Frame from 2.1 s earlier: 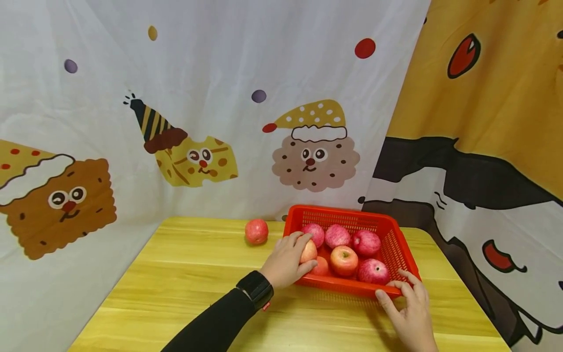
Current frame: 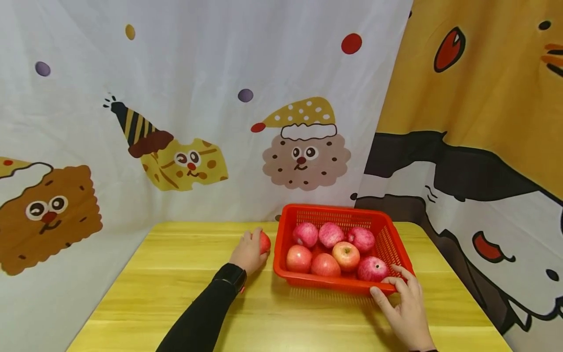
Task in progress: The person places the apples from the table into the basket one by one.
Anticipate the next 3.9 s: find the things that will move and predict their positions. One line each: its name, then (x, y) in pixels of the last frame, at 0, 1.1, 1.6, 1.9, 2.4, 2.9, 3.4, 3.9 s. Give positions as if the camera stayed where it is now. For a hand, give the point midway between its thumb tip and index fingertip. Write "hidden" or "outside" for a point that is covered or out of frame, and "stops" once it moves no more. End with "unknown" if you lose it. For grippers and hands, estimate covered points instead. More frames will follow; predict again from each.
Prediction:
red apple: (259, 242) (308, 263) (308, 264) (308, 267) (307, 266) (303, 273) stops
left hand: (265, 243) (315, 262) (315, 264) (316, 266) (314, 269) (301, 297) (293, 311) (285, 315)

